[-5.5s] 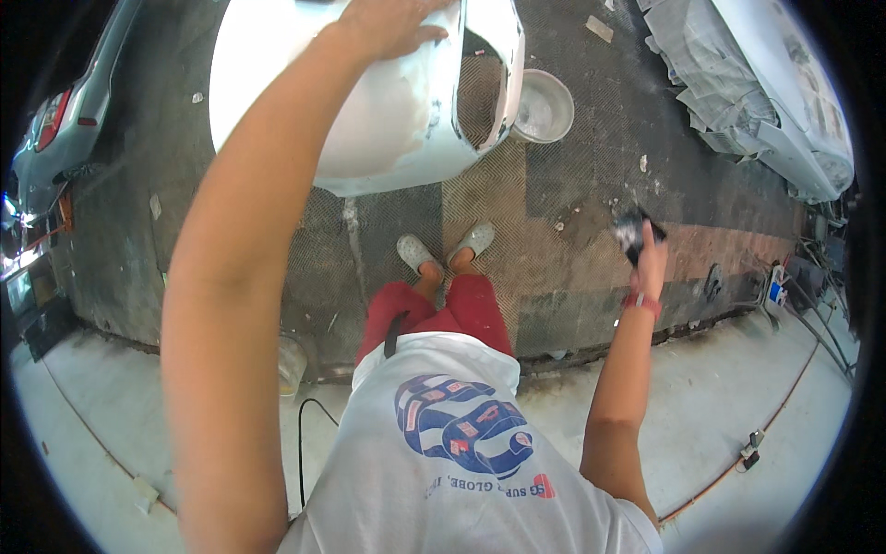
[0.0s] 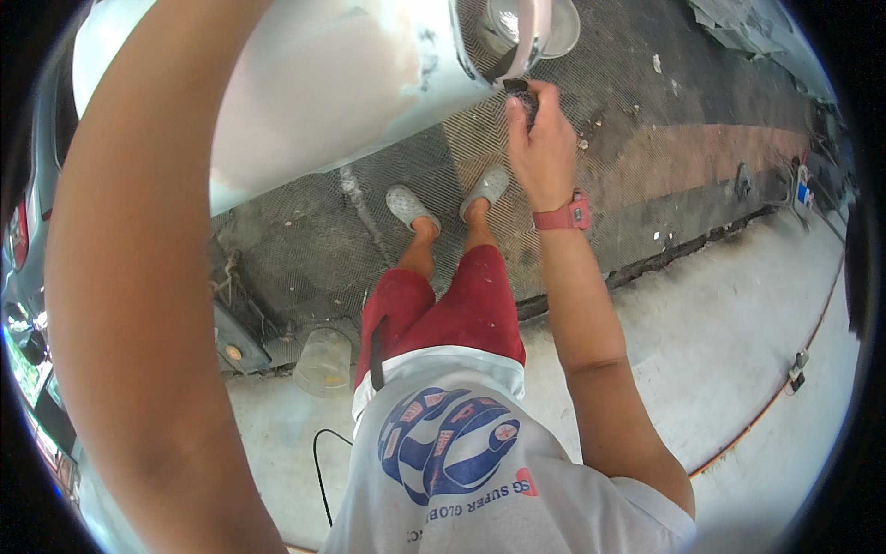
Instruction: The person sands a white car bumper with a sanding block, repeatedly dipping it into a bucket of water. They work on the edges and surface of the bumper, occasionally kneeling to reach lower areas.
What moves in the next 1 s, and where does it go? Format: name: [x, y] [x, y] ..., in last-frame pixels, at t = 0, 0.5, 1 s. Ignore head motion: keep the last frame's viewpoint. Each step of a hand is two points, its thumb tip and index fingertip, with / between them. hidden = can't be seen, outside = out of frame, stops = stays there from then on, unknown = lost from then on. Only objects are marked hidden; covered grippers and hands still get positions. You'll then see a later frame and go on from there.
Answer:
black sandpaper sanding pad: [522, 101] [552, 93] [553, 100]
right hand: [513, 98]/[529, 91] [537, 79]/[553, 82] [537, 85]/[550, 89]

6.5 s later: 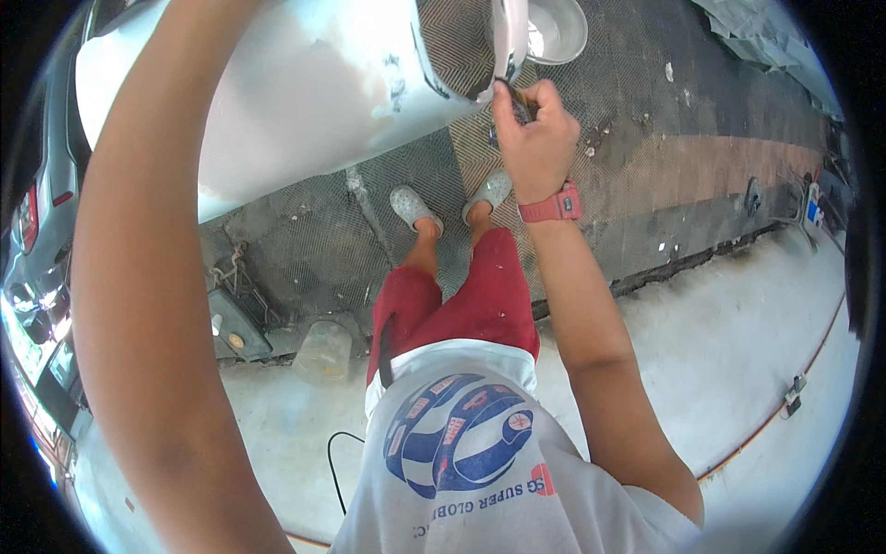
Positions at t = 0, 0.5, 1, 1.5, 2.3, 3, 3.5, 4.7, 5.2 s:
black sandpaper sanding pad: [519, 109] [612, 223] [675, 202] [552, 134] [511, 111] [512, 59] [506, 79] [533, 73] [531, 93]
right hand: [494, 87]/[514, 97] [604, 216]/[617, 214] [669, 191]/[680, 194] [571, 95]/[567, 89] outside outside outside unknown

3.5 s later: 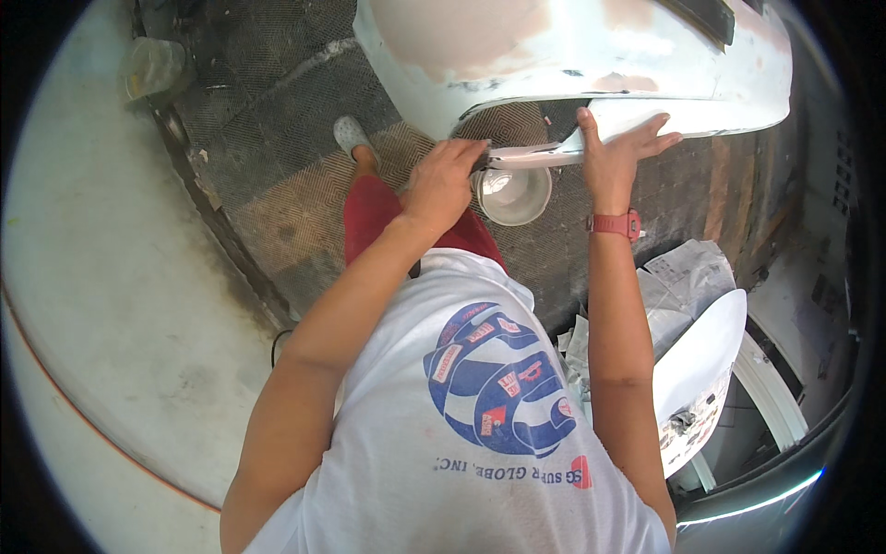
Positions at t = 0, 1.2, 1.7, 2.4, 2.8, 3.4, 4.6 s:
black sandpaper sanding pad: [480, 159] [488, 178] [471, 179] [459, 166] [477, 171] [494, 185] [554, 174]
left hand: [463, 174]/[484, 142] [485, 193]/[489, 148] [471, 187]/[475, 147] [456, 185]/[467, 139] [462, 182]/[479, 151] [481, 200]/[498, 155] [481, 205]/[485, 151]

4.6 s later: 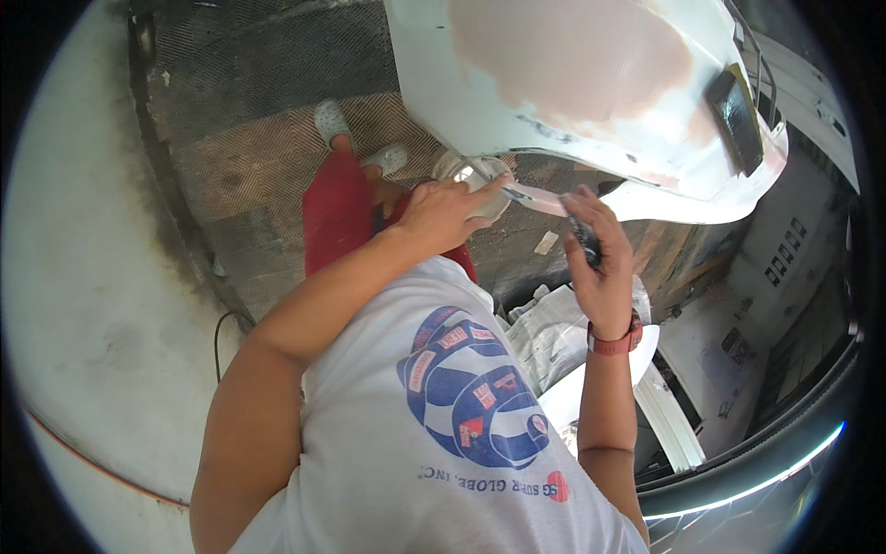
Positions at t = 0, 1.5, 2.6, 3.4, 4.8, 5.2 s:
black sandpaper sanding pad: [586, 238] hidden hidden hidden [531, 206] [538, 221]
left hand: [483, 224]/[506, 176] [485, 143]/[509, 148] stops
right hand: [575, 238]/[567, 204] [510, 176]/[503, 156] [516, 177]/[514, 164] [516, 172]/[500, 152] [547, 202]/[516, 175] [551, 211]/[521, 185]

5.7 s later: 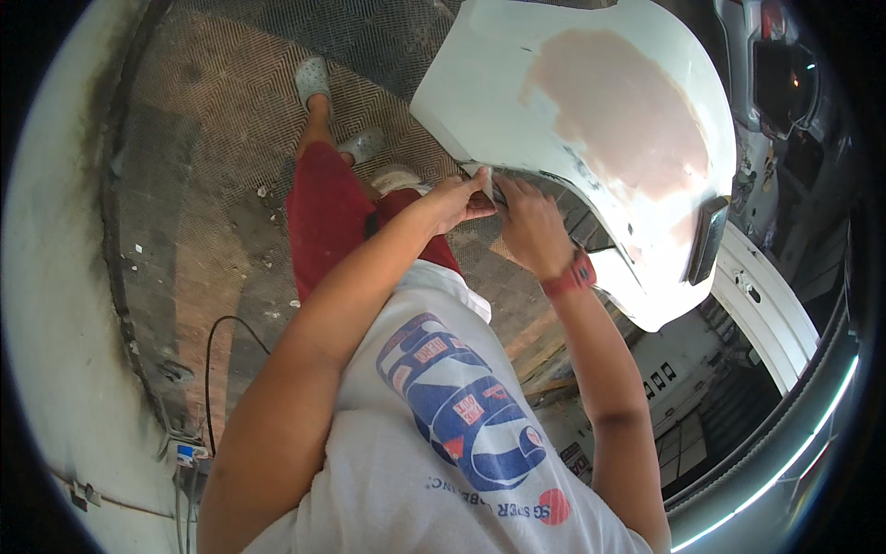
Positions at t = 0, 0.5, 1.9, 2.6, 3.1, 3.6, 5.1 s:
black sandpaper sanding pad: [498, 197] [504, 194] [571, 236] [593, 267] [621, 279] [616, 286] [379, 216]
left hand: [484, 166]/[494, 185] [484, 164]/[492, 185] [459, 187]/[449, 174] [440, 196]/[474, 160] [454, 196]/[469, 161] [444, 183]/[466, 155] [461, 153]/[487, 140]
right hand: [504, 206]/[502, 181] [507, 205]/[504, 178] [573, 246]/[571, 210] [600, 281]/[617, 275] [615, 288]/[628, 268] [609, 293]/[622, 274] [377, 218]/[383, 217]

